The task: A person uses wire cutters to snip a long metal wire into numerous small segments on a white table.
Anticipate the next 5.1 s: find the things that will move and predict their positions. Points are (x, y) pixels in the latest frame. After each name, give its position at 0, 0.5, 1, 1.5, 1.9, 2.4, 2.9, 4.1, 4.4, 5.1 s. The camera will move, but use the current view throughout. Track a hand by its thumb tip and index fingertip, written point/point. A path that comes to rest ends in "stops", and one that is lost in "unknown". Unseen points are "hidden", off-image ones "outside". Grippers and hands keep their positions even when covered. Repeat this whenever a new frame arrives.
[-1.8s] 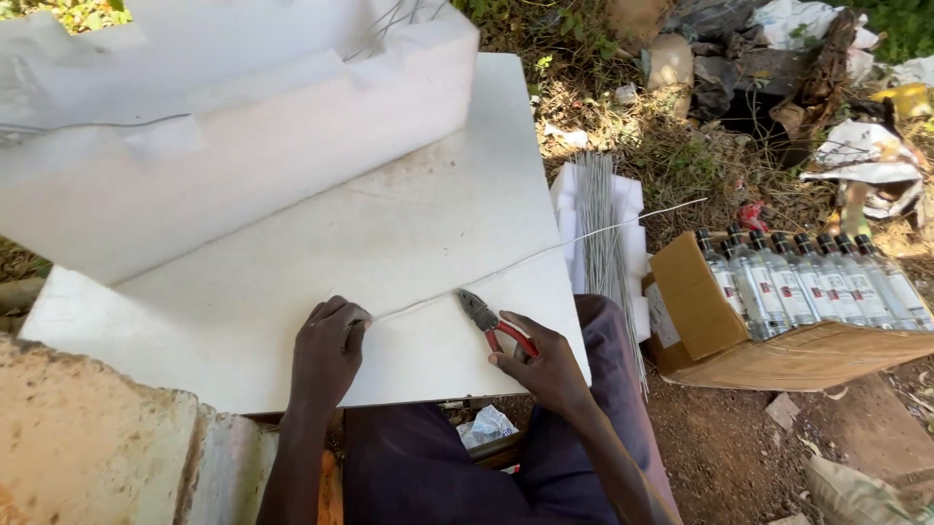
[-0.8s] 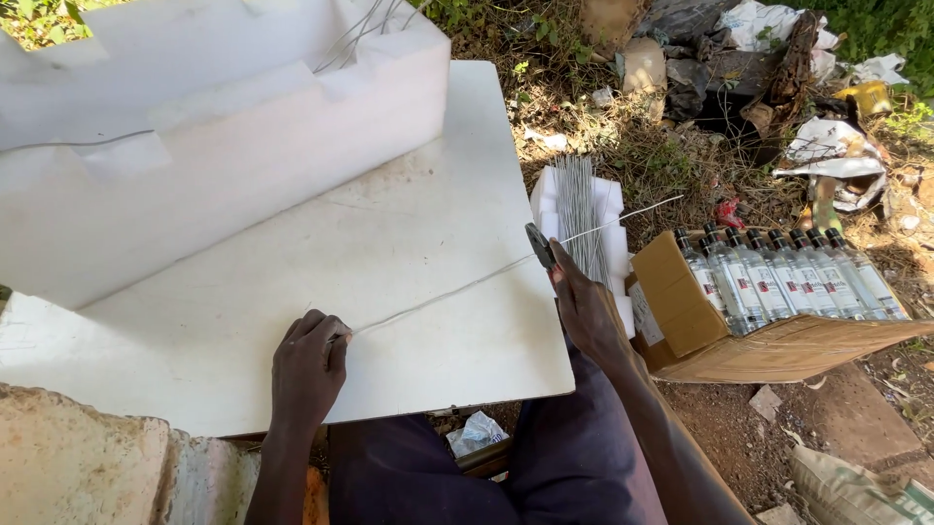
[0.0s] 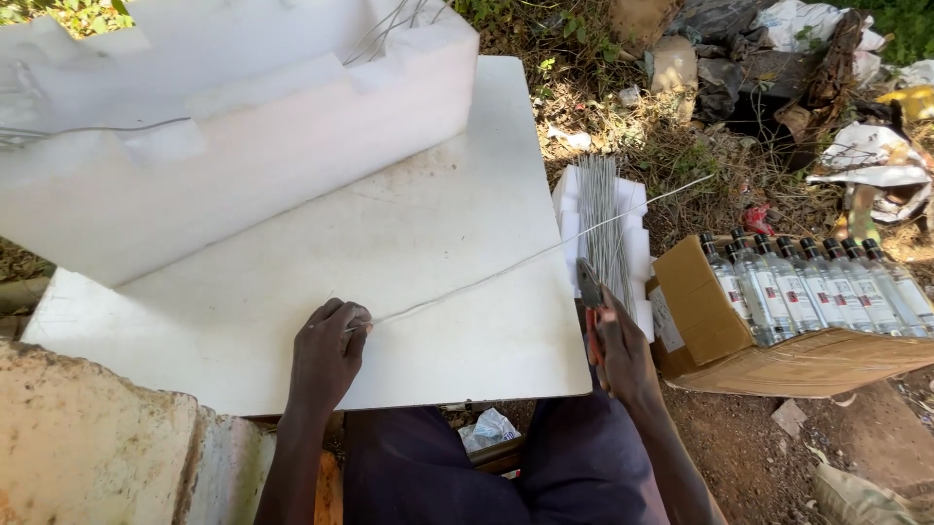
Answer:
red-handled pliers: (594, 309) (576, 318) (534, 323) (534, 328) (469, 319) (461, 316) (446, 323) (467, 299) (450, 326) (473, 337)
long metal wire: (537, 254) (566, 235) (565, 234) (571, 231) (553, 228) (534, 241) (531, 242) (540, 260) (552, 255) (562, 273)
left hand: (366, 327)/(368, 325) (413, 321)/(413, 328) (413, 318)/(411, 331) (411, 318)/(413, 331) (407, 318)/(408, 328) (365, 333)/(363, 333) (361, 330)/(363, 335) (356, 339)/(356, 341) stops
right hand: (612, 313)/(598, 285) (596, 336)/(569, 330) (556, 337)/(534, 322) (558, 338)/(538, 321) (478, 329)/(467, 307) (465, 325)/(458, 303) (461, 346)/(436, 306) (481, 329)/(463, 277) (468, 350)/(443, 309) (486, 367)/(465, 318)

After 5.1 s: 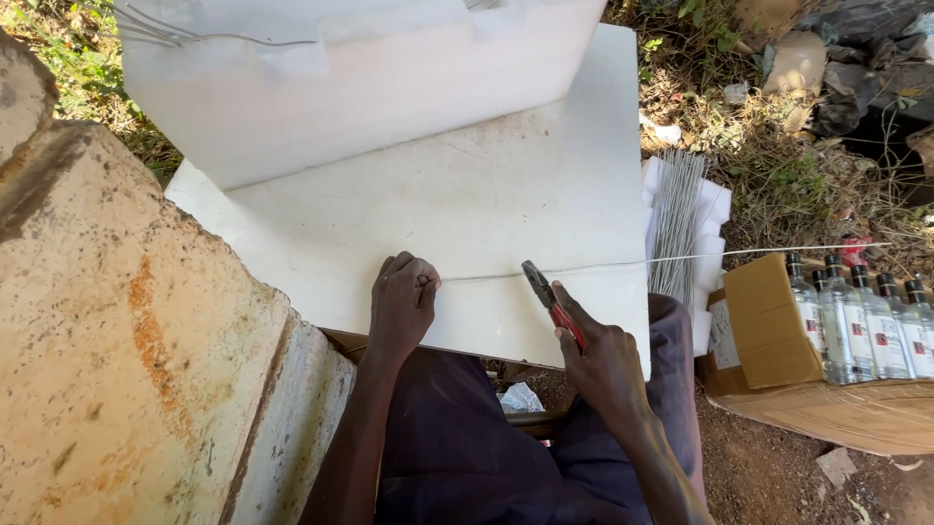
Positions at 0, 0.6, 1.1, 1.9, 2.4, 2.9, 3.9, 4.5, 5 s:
red-handled pliers: (553, 305) (588, 294) (587, 284) (581, 294) (580, 289) (575, 287) (563, 275) (563, 283) (550, 294)
long metal wire: (657, 260) (651, 265) (646, 251) (646, 250) (639, 244) (639, 242) (641, 241) (637, 228) (638, 234)
right hand: (561, 336)/(549, 284) (592, 323)/(591, 273) (591, 312)/(586, 261) (586, 319)/(582, 273) (585, 311)/(583, 267) (580, 312)/(573, 267) (568, 304)/(564, 251) (568, 312)/(564, 263) (553, 321)/(549, 275)

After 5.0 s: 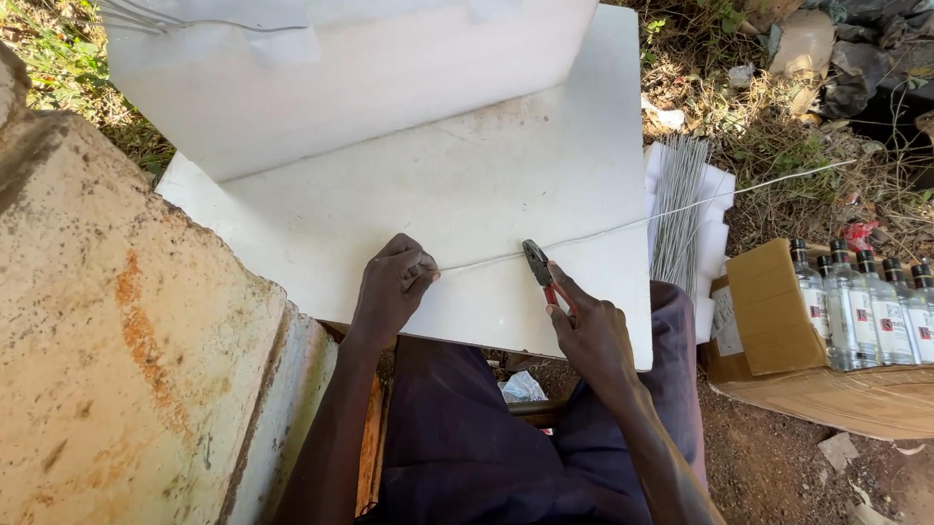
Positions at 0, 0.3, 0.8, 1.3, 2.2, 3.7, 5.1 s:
red-handled pliers: (549, 284) (550, 284) (545, 287) (505, 295) (485, 298) (587, 283) (529, 270)
long metal wire: (638, 222) (631, 223) (629, 224) (635, 227) (644, 231) (668, 247) (426, 261)
left hand: (434, 275)/(434, 274) (429, 277)/(431, 269) (428, 277)/(428, 277) (425, 276)/(425, 277) (427, 278)/(426, 279) (480, 332)/(482, 337) (498, 287)/(501, 270)
right hand: (552, 311)/(548, 265) (553, 311)/(548, 265) (550, 315)/(545, 268) (511, 325)/(508, 278) (492, 327)/(489, 283) (555, 303)/(575, 288) (558, 293)/(532, 280)

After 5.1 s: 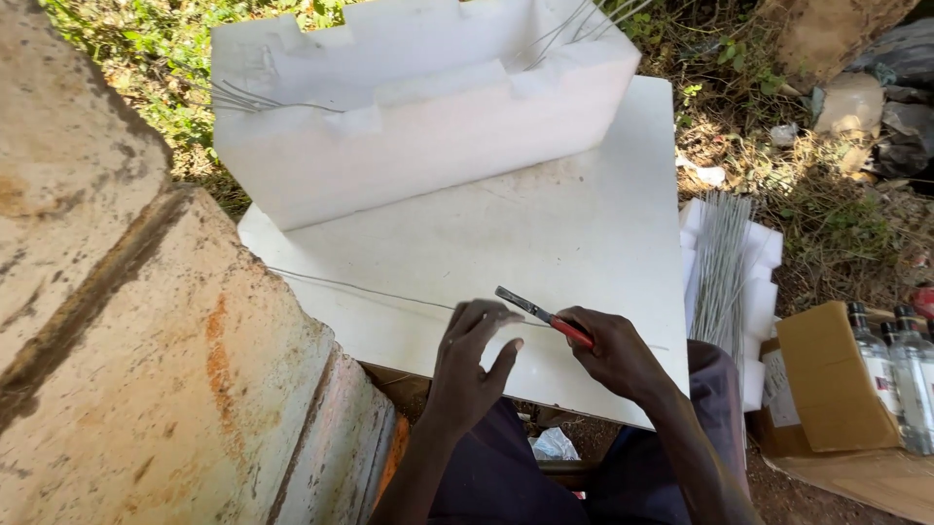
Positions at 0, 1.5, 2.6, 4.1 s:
red-handled pliers: (553, 321) (674, 340) (658, 331) (660, 305)
long metal wire: (455, 308) (442, 303) (443, 293) (429, 286)
left hand: (519, 337)/(523, 320) (548, 300)/(551, 299) (543, 290)/(548, 295) (548, 288)/(534, 300)
right hand: (581, 345)/(556, 331) (669, 372)/(690, 326) (659, 366)/(669, 315) (660, 339)/(664, 286)

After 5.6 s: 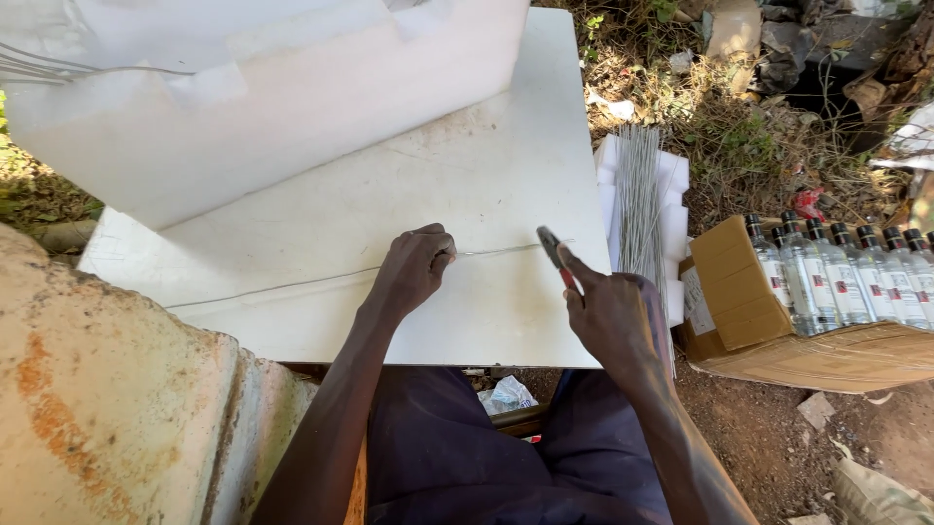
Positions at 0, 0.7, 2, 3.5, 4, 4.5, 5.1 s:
red-handled pliers: (563, 267) (554, 284) (513, 254) (597, 241) (554, 247) (555, 259) (578, 271)
long metal wire: (365, 271) (380, 274) (379, 265) (372, 262) (352, 260) (334, 258) (354, 255)
left hand: (448, 254)/(444, 266) (460, 258)/(465, 243) (420, 252)/(423, 258) (430, 249)/(426, 262) (433, 248)/(417, 263) (431, 247)/(421, 259) (436, 238)/(431, 253)
right hand: (573, 297)/(560, 250) (559, 318)/(556, 263) (519, 287)/(508, 233) (593, 275)/(605, 227) (560, 279)/(556, 232) (561, 288)/(555, 242) (575, 298)/(588, 262)

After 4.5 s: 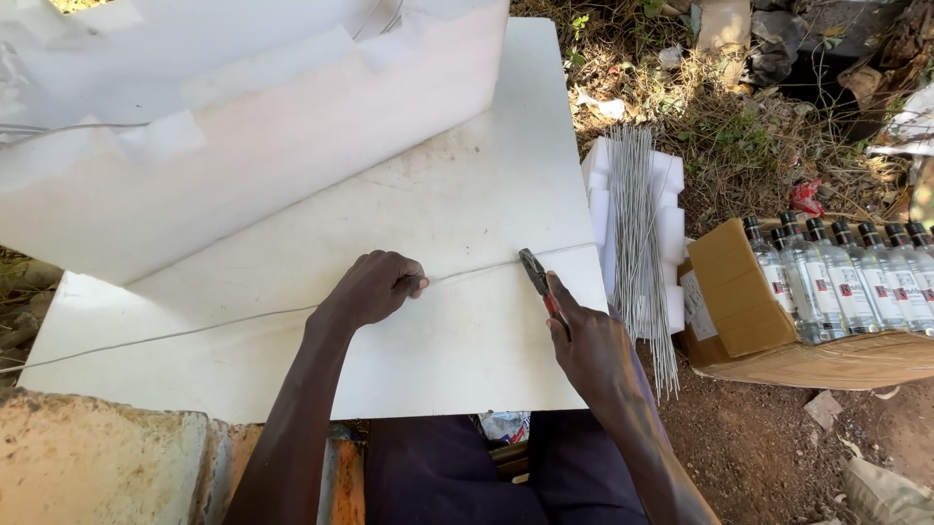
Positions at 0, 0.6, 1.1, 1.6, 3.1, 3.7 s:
red-handled pliers: (547, 293) (572, 303) (517, 326) (532, 331) stops
long metal wire: (312, 306) (333, 303) (403, 286) (467, 290) (700, 288) (677, 267)
left hand: (416, 286)/(406, 300) (421, 277)/(415, 294) (472, 259)/(463, 276) (579, 301)/(550, 310) (483, 225)/(487, 210) (485, 226)/(491, 212)
right hand: (554, 326)/(546, 278) (569, 336)/(581, 296) (541, 327)/(543, 314) (649, 311)/(638, 297) (696, 339)/(681, 331) (692, 356)/(688, 346)

